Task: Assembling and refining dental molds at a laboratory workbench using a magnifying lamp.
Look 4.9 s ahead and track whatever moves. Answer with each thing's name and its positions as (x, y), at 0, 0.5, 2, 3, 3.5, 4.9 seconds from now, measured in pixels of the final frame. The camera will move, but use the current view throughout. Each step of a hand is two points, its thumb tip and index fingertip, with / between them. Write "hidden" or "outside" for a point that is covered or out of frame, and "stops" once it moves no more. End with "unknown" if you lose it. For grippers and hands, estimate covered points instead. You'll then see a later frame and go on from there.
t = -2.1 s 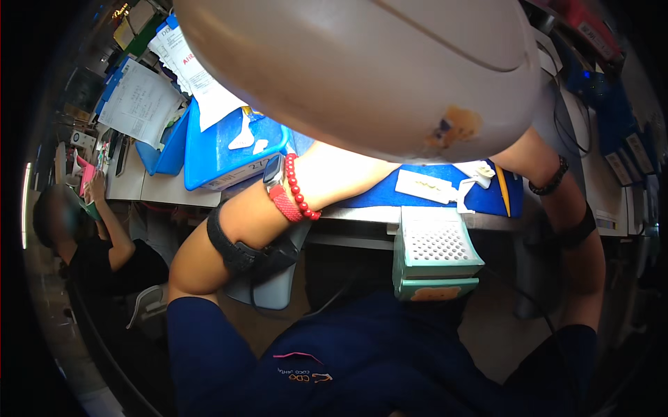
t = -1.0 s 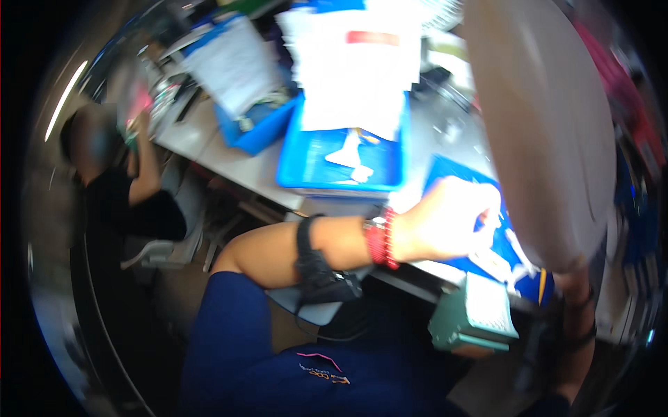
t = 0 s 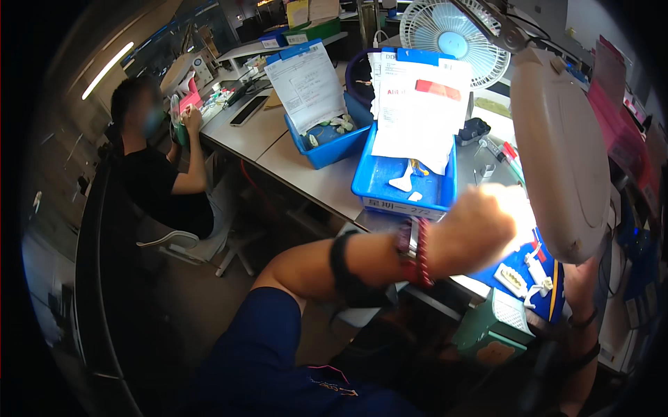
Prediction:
white paper form with red stamp: (420, 109) (442, 97) (413, 40) (418, 47) (442, 168) (442, 168)
left hand: (507, 237)/(504, 227) (406, 89)/(404, 82) (356, 15)/(354, 8) (360, 30)/(364, 22) (463, 179)/(471, 173) (502, 275)/(508, 261)
right hand: (565, 252)/(569, 237) (575, 249)/(574, 246) (569, 253)/(566, 249) (566, 258)/(572, 241) (565, 252)/(565, 254) (544, 281)/(549, 273)

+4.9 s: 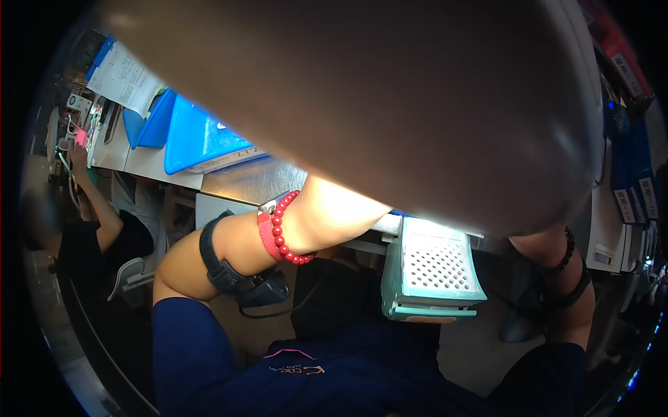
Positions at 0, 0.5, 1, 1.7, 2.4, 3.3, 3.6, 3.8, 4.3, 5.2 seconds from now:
small dental die with tooth crown: hidden hidden hidden hidden hidden hidden hidden (462, 217) (438, 224) (450, 207)
left hand: (408, 190)/(411, 167) (410, 188)/(416, 165) (386, 162)/(392, 148) (413, 124)/(413, 108) (380, 161)/(386, 153) (387, 140)/(394, 143) (373, 143)/(380, 142) (358, 138)/(350, 109) (379, 131)/(386, 145) (424, 181)/(417, 177)
right hand: (484, 186)/(490, 175) (495, 174)/(501, 167) (508, 150)/(514, 141) (470, 91)/(467, 74) (524, 158)/(518, 153) (504, 180)/(503, 176) (546, 129)/(537, 122) (467, 229)/(463, 215) (446, 235)/(436, 226) (480, 192)/(497, 166)

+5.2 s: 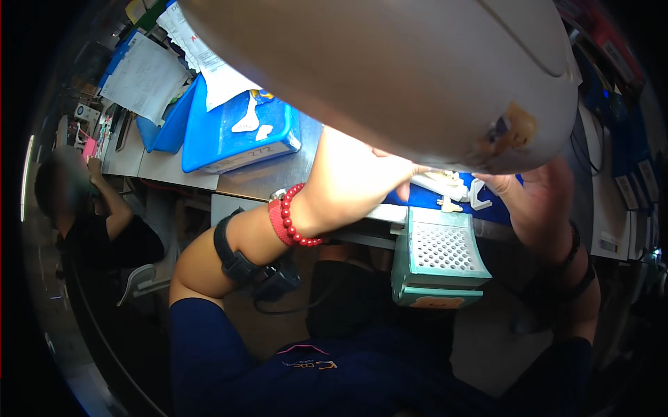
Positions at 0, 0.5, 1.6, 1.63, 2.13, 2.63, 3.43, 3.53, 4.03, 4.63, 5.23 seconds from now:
small dental die with tooth crown: (450, 194) (456, 184) (458, 195) (459, 195) (464, 187) (459, 186) (450, 183) (451, 184) (451, 186) (451, 188) (455, 180)
left hand: (424, 170)/(418, 167) (440, 194)/(436, 175) (440, 194)/(447, 173) (440, 194)/(447, 172) (406, 171)/(406, 158) (401, 136)/(391, 120) (429, 176)/(438, 173) (430, 176)/(439, 171) (426, 184)/(437, 170) (433, 191)/(438, 178) (450, 193)/(444, 165)
right hand: (477, 178)/(490, 152) (464, 196)/(474, 178) (463, 206)/(474, 190) (461, 208)/(472, 190) (466, 187)/(477, 168) (480, 152)/(492, 138) (469, 181)/(476, 164) (469, 182)/(477, 164) (468, 185)/(476, 170) (465, 197)/(475, 179) (462, 194)/(469, 177)

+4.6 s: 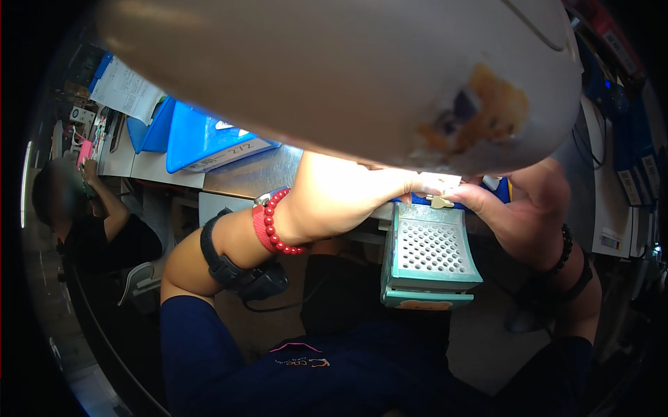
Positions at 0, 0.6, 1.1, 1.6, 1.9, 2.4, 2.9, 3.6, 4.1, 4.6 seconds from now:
small dental die with tooth crown: (440, 182) (445, 173) (418, 137) (382, 96) (366, 76) (419, 105) (443, 165) (446, 178) (445, 178) (452, 178)
left hand: (421, 185)/(427, 171) (439, 187)/(433, 157) (363, 109)/(367, 95) (375, 105)/(378, 86) (362, 95)/(362, 75) (389, 117)/(389, 94) (428, 173)/(424, 151) (433, 180)/(428, 163) (426, 176)/(432, 159) (420, 178)/(425, 163)
right hand: (457, 191)/(467, 173) (453, 188)/(461, 170) (497, 133)/(503, 128) (493, 125)/(491, 112) (459, 126)/(452, 108) (446, 129)/(447, 112) (452, 176)/(473, 145) (442, 196)/(464, 165) (452, 188)/(463, 167) (459, 183)/(471, 168)

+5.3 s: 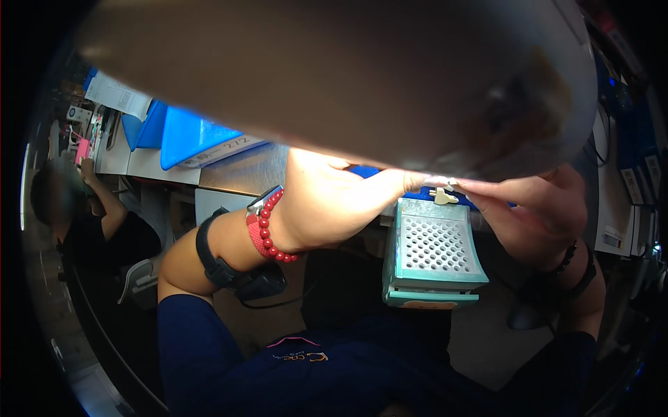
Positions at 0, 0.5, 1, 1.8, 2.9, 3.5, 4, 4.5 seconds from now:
small dental die with tooth crown: (451, 181) (453, 186) (448, 191) (458, 187) (454, 173) (451, 169) (453, 165) hidden
left hand: (421, 180)/(422, 161) (418, 180)/(418, 164) (420, 179)/(427, 178) (427, 183)/(432, 165) (426, 186)/(442, 164) (420, 199)/(438, 164) (420, 193)/(436, 162) (400, 136)/(401, 123)
right hand: (461, 187)/(468, 181) (462, 189)/(481, 186) (455, 201)/(469, 193) (457, 198)/(474, 171) (468, 190)/(464, 175) (462, 191)/(446, 171) (458, 187)/(450, 175) (517, 114)/(521, 115)

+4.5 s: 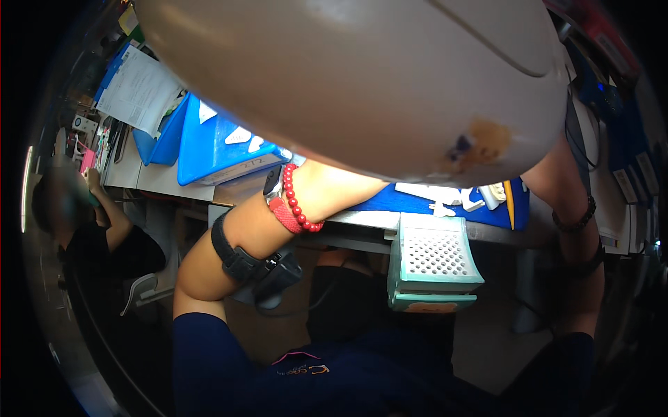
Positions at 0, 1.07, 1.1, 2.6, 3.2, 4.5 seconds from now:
left hand: (402, 158)/(403, 146) (432, 193)/(424, 173) (438, 198)/(426, 186) (446, 218)/(441, 187) (444, 208)/(442, 183) (394, 170)/(394, 154)
right hand: (507, 132)/(511, 132) (474, 187)/(482, 170) (472, 189)/(480, 173) (460, 205)/(467, 186) (461, 205)/(463, 182) (488, 154)/(496, 136)

